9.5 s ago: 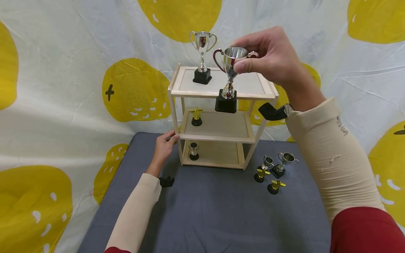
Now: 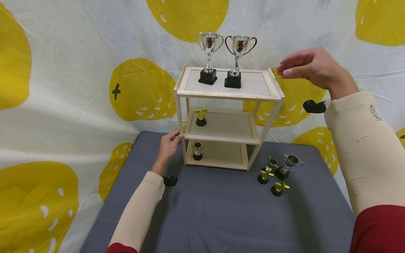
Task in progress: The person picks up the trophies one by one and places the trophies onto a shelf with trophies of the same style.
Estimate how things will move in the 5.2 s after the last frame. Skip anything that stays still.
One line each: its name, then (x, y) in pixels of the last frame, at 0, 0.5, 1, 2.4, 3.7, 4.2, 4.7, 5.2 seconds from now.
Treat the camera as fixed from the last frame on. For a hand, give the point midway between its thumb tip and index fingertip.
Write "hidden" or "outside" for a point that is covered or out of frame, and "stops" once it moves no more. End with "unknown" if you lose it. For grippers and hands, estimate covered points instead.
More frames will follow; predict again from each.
right hand: (287, 70) (296, 79) (302, 88) (309, 114) (306, 141) (304, 149) (302, 155) (299, 158)

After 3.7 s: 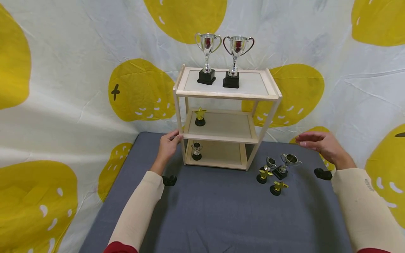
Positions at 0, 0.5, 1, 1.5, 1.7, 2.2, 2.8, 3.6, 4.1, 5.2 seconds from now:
large silver cup trophy: (285, 166) (285, 166) (285, 166) (285, 166) (285, 166) (286, 165) (287, 165) (291, 160) (295, 157) (302, 149)
right hand: (304, 141) (302, 149) (300, 154) (298, 158) (295, 158) (293, 159) (294, 158) (300, 153) (305, 148) (314, 136)

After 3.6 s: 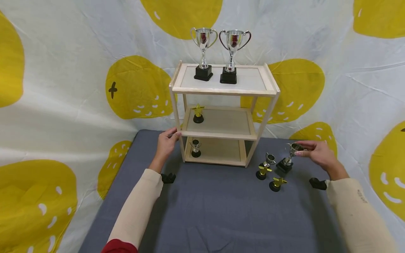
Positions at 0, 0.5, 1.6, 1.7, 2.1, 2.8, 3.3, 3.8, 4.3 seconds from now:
large silver cup trophy: (290, 157) (294, 154) (301, 145) (301, 143) (304, 138) (308, 128) (312, 121) (315, 114) (316, 106)
right hand: (300, 149) (305, 144) (314, 132) (315, 131) (318, 125) (325, 112) (329, 105) (332, 97) (334, 87)

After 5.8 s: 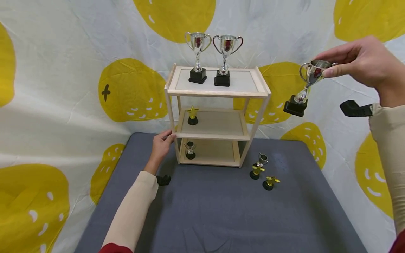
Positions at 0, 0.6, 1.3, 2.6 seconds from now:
large silver cup trophy: (306, 88) (304, 79) (294, 69) (273, 63)
right hand: (323, 67) (321, 57) (311, 45) (287, 41)

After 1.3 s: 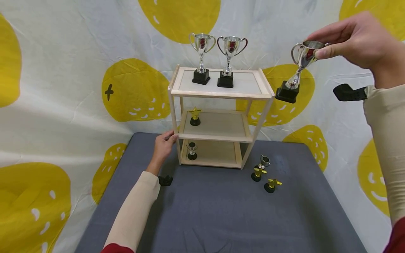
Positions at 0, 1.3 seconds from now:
large silver cup trophy: (299, 71) (278, 65)
right hand: (316, 47) (292, 43)

